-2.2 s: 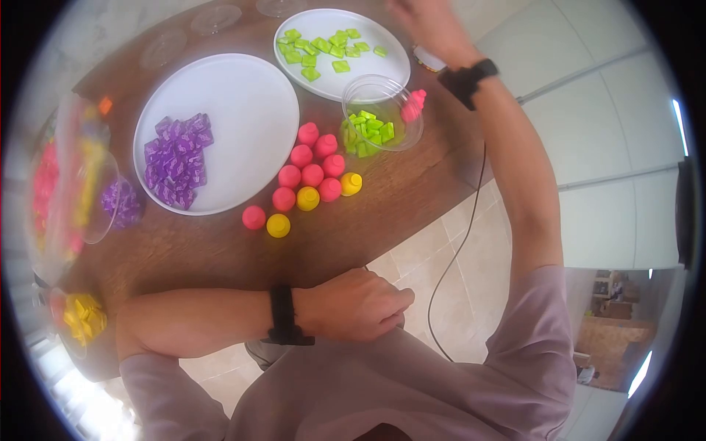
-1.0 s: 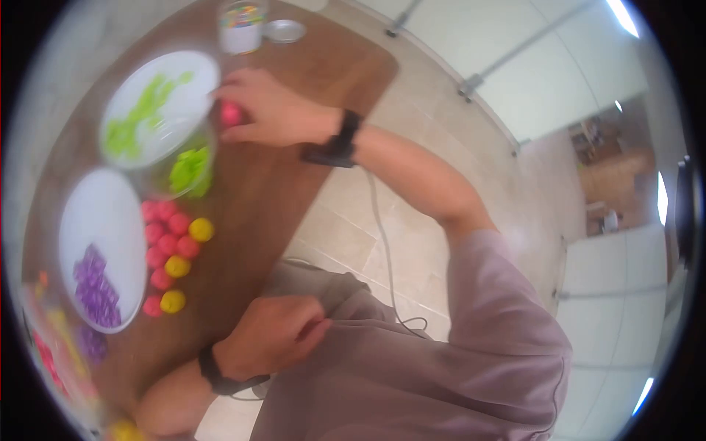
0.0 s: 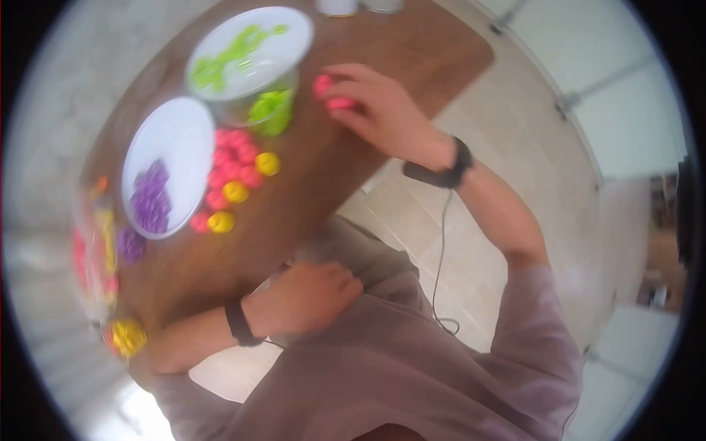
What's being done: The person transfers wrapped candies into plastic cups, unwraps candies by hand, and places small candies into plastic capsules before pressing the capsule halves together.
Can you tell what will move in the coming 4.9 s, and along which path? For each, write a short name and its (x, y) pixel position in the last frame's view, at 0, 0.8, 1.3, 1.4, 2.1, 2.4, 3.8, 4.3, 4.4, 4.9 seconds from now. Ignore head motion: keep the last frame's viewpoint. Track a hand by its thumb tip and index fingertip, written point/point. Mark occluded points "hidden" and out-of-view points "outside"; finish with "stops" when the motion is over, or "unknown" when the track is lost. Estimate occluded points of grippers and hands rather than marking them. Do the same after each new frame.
pink capsule body: (341, 104) (315, 280) (324, 262) (317, 265) (312, 267) (313, 264) hidden hidden hidden (375, 259)
left hand: (338, 302)/(338, 294) (319, 315)/(305, 314) (309, 260)/(315, 258) (301, 260)/(312, 257) (292, 264)/(305, 257) (291, 263)/(302, 254) (378, 276)/(373, 272) (376, 265)/(378, 268) (376, 265)/(379, 271) (371, 262)/(374, 261)
right hand: (338, 111)/(329, 98) (307, 297)/(294, 281) (357, 254)/(349, 224) (396, 238)/(390, 222) (410, 257)/(400, 248) (422, 273)/(418, 259) (441, 241)/(428, 243) (406, 279)/(395, 246) (401, 278)/(388, 233) (405, 249)/(402, 243)

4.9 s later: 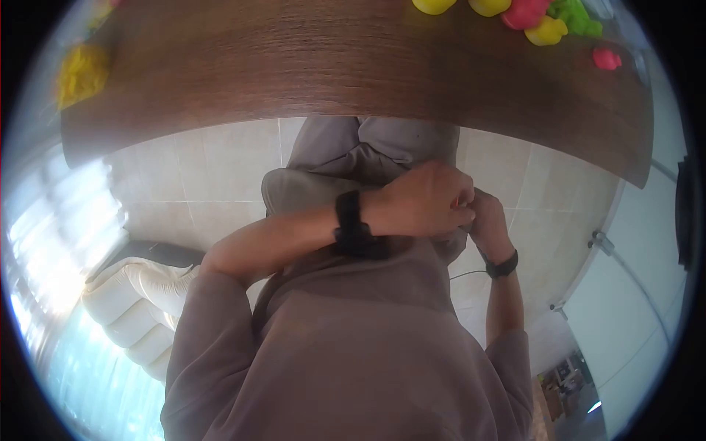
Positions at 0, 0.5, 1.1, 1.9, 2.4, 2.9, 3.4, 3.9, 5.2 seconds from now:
pink capsule body: (456, 202) (403, 147) (426, 165) hidden hidden (517, 217) (456, 175) (459, 141) outside
pink capsule top: hidden hidden (415, 147) (398, 144) (386, 142) (480, 199) (448, 176) (449, 140) outside
left hand: (462, 205)/(458, 204) (393, 127)/(413, 123) (397, 124)/(413, 132) (379, 128)/(392, 133) (368, 126)/(382, 129) (459, 211)/(477, 184) (439, 189)/(446, 157) (440, 164)/(455, 120) (352, 1)/outside
right hand: (461, 209)/(463, 201) (395, 165)/(400, 143) (417, 180)/(428, 151) unknown

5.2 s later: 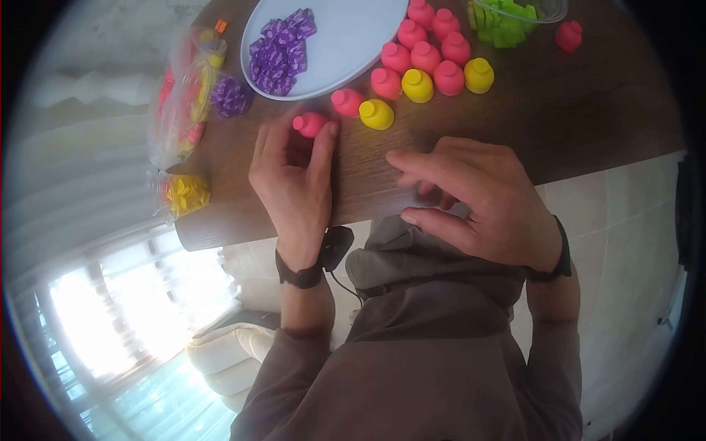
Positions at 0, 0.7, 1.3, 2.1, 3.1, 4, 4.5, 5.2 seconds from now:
pink capsule body: (312, 125) (318, 108) stops
pink capsule top: (300, 123) (308, 105) stops
pink capsule body: (568, 36) (568, 36) (533, 61) (509, 148) hidden (535, 144) (502, 138) (310, 146)
pink capsule top: hidden (579, 29) (537, 52) (498, 141) (500, 153) (493, 135) (492, 135) (305, 141)
left hand: (333, 130)/(306, 110) (303, 135)/(290, 134) (504, 176)/(500, 165) (487, 123)/(492, 128) (490, 140)/(493, 137) (481, 135)/(484, 123) (492, 147)/(483, 128) (325, 152)/(298, 136)
right hand: (414, 217)/(397, 160) (575, 73)/(589, 34) (532, 81)/(542, 51) (509, 163)/(515, 143) unknown

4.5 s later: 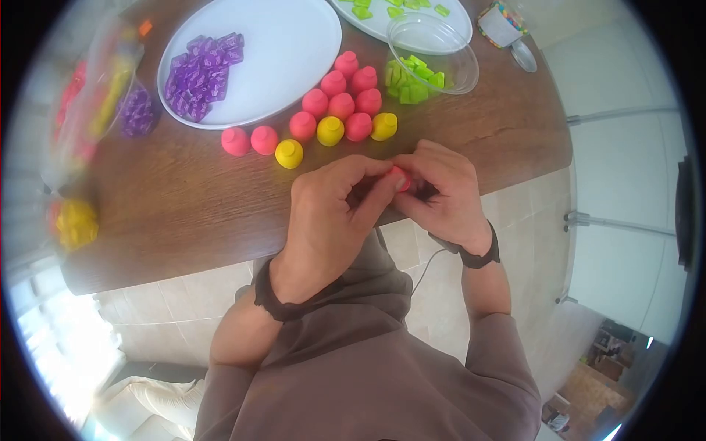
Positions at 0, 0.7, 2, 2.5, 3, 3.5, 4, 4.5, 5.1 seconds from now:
pink capsule body: (403, 179) (224, 179) hidden hidden hidden hidden hidden hidden hidden
pink capsule top: (395, 176) (220, 174) hidden hidden hidden hidden hidden hidden hidden
bunch of pink and yellow capsules: (280, 141) (280, 141) (335, 183) (327, 171) (312, 146) (269, 159) (237, 193) hidden hidden
bunch of mostly pink capsules: (351, 103) (351, 103) (349, 146) (348, 149) (335, 147) (315, 140) (336, 125) (331, 126) (357, 107)
single pink capsule: hidden hidden hidden hidden hidden (269, 149) (253, 153) stops
yellow capsule: (330, 130) (330, 130) hidden (322, 163) (308, 150) (290, 161) (252, 182) stops
left hand: (395, 186)/(388, 171) (237, 186)/(212, 168) (329, 193)/(305, 93) (309, 190)/(303, 127) (291, 167)/(286, 136) (265, 177)/(266, 144) (244, 204)/(234, 147) unknown
right hand: (398, 188)/(393, 166) (394, 174)/(401, 137) (335, 175)/(317, 91) (323, 182)/(308, 108) (318, 163)/(303, 123) (313, 154)/(304, 130) (326, 135)/(322, 111) (315, 139)/(310, 116) (337, 120)/(337, 90)

